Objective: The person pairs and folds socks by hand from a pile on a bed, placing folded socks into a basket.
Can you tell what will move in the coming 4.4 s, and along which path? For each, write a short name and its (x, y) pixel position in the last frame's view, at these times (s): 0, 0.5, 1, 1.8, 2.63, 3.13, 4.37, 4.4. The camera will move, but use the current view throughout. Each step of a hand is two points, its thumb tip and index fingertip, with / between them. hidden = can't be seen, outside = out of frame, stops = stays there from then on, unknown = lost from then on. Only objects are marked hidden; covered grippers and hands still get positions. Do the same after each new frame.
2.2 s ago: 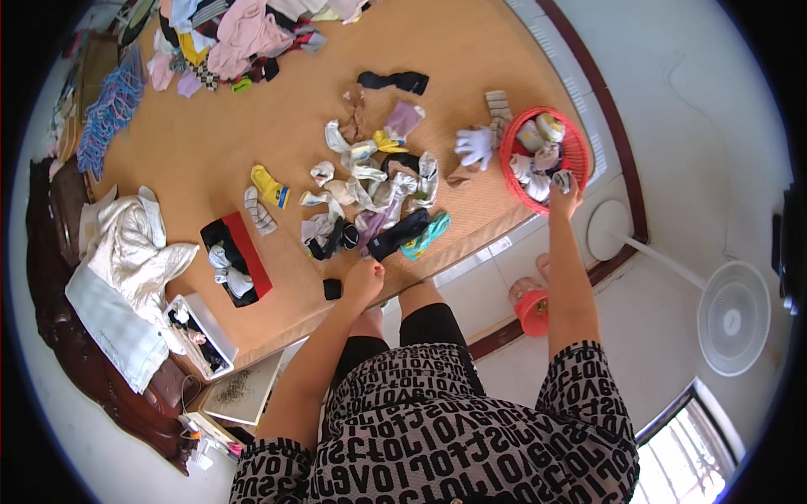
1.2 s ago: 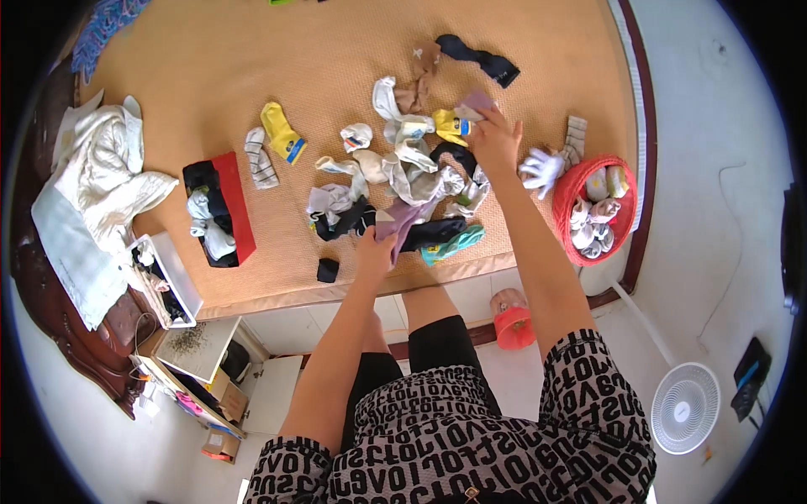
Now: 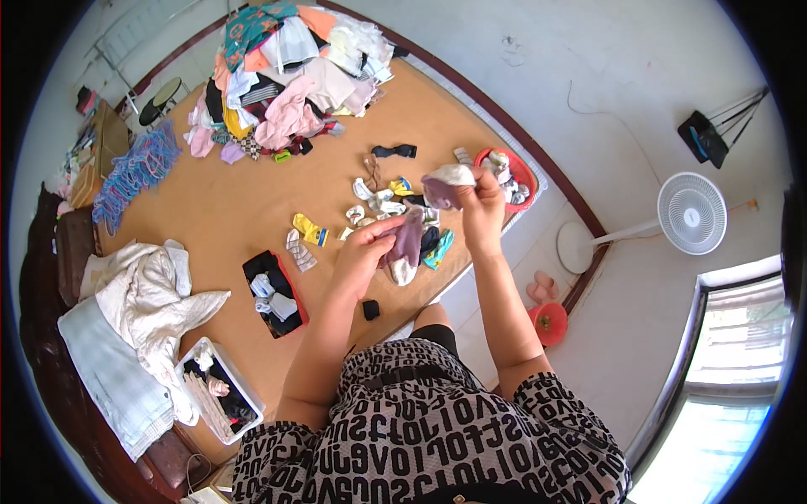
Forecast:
purple sock with white toe: (405, 246) (379, 252) (374, 245) (400, 278) (394, 273) (379, 256) (334, 257) (331, 258)
purple sock with white toe: (446, 185) (385, 270) (378, 255) (387, 244) (390, 236) (384, 266) (365, 279) (365, 279)
left hand: (391, 236)/(403, 219) (367, 242)/(380, 236) (359, 248)/(376, 251) (381, 241)/(403, 238) (385, 238)/(402, 240) (369, 248)/(381, 249) (346, 271)/(340, 248) (344, 272)/(338, 248)
right hand: (455, 181)/(453, 180) (404, 280)/(389, 267) (362, 280)/(377, 286) (384, 243)/(394, 251) (388, 246)/(398, 253) (353, 280)/(368, 283) (367, 282)/(370, 264) (369, 282)/(371, 267)

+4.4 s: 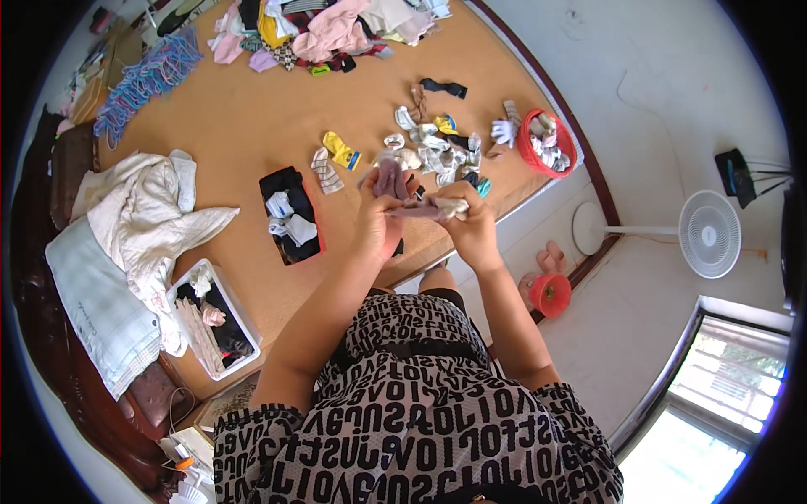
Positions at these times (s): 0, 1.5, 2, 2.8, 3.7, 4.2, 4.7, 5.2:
purple sock with white toe: (390, 180) (406, 200) (418, 240) (418, 228) stops
purple sock with white toe: (426, 210) (439, 220) (450, 178) (417, 202) (422, 213) (429, 217) (423, 226) (423, 227)
left hand: (400, 198)/(396, 170) (397, 220)/(415, 194) (408, 229)/(415, 220) (395, 189)/(420, 187) (408, 194)/(428, 196) (416, 221)/(427, 202) (402, 191)/(410, 194) (402, 186)/(408, 188)
right hand: (431, 214)/(439, 198) (481, 204)/(465, 202) (491, 182)/(477, 174) (455, 225)/(454, 229) (451, 249)/(456, 243) (441, 242)/(441, 237) (438, 258)/(441, 248) (439, 269)/(440, 263)

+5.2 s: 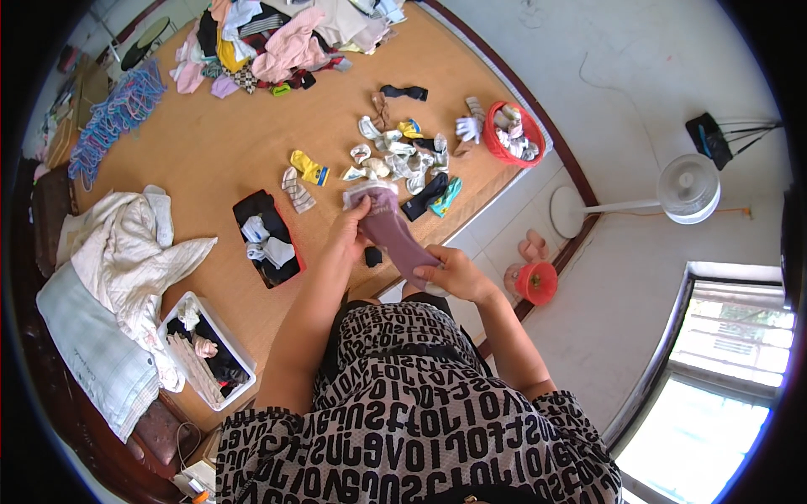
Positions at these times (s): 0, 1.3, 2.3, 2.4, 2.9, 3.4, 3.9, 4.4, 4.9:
purple sock with white toe: (393, 238) (389, 227) (405, 228) (407, 223) (415, 232) (408, 235) (416, 232) (423, 228) (423, 234)
purple sock with white toe: (396, 236) (390, 223) (405, 224) (408, 218) (415, 228) (409, 231) (417, 229) (427, 226) (427, 233)
left hand: (370, 197)/(378, 198) (389, 216)/(395, 218) (405, 232)/(415, 222) (403, 234)/(415, 223) (411, 241)/(424, 229) (408, 231)/(419, 222) (406, 238)/(422, 229) (423, 250)/(421, 228) (418, 246)/(419, 233)
right hand: (416, 275)/(417, 269) (417, 266)/(412, 227) (423, 252)/(418, 231) (426, 249)/(419, 235) (425, 246)/(436, 236) (428, 252)/(427, 229) (428, 252)/(429, 239) (440, 242)/(447, 205) (447, 242)/(442, 227)

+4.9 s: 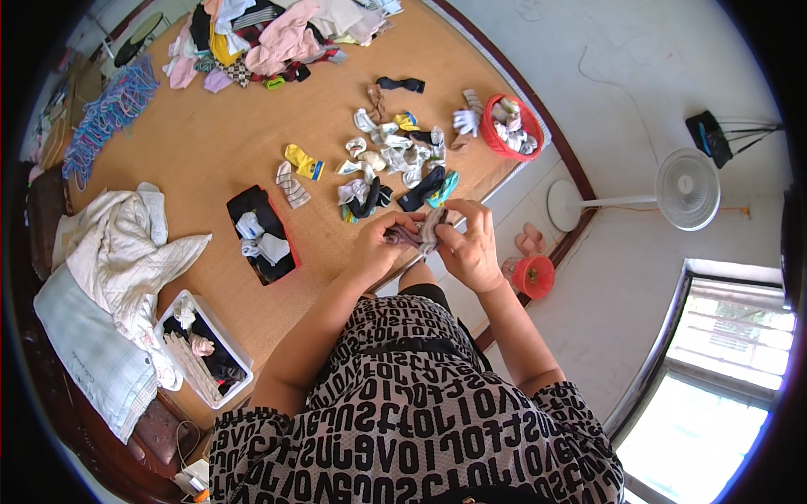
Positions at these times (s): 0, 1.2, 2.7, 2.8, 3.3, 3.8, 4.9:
purple sock with white toe: (420, 232) (424, 249) (465, 179) (467, 178) (504, 139) (527, 115) (527, 115)
purple sock with white toe: (424, 231) (424, 249) (465, 179) (467, 178) (504, 139) (527, 115) (527, 115)
yellow sock with blue cuff: (303, 161) (303, 161) (303, 161) (303, 161) (303, 161) (303, 161) (337, 179)
yellow sock with blue cuff: (405, 121) (405, 121) (405, 121) (405, 121) (405, 121) (405, 121) (418, 151)
left hand: (414, 244)/(415, 231) (409, 244)/(412, 236) (471, 180)/(464, 165) (470, 181)/(467, 166) (481, 178)/(480, 175) (456, 171)/(453, 169) (329, 190)/(333, 181)
right hand: (444, 240)/(439, 225) (444, 254)/(420, 234) (470, 188)/(478, 178) (472, 190)/(478, 181) (520, 149)/(522, 145) (479, 124)/(477, 117) (431, 141)/(415, 150)

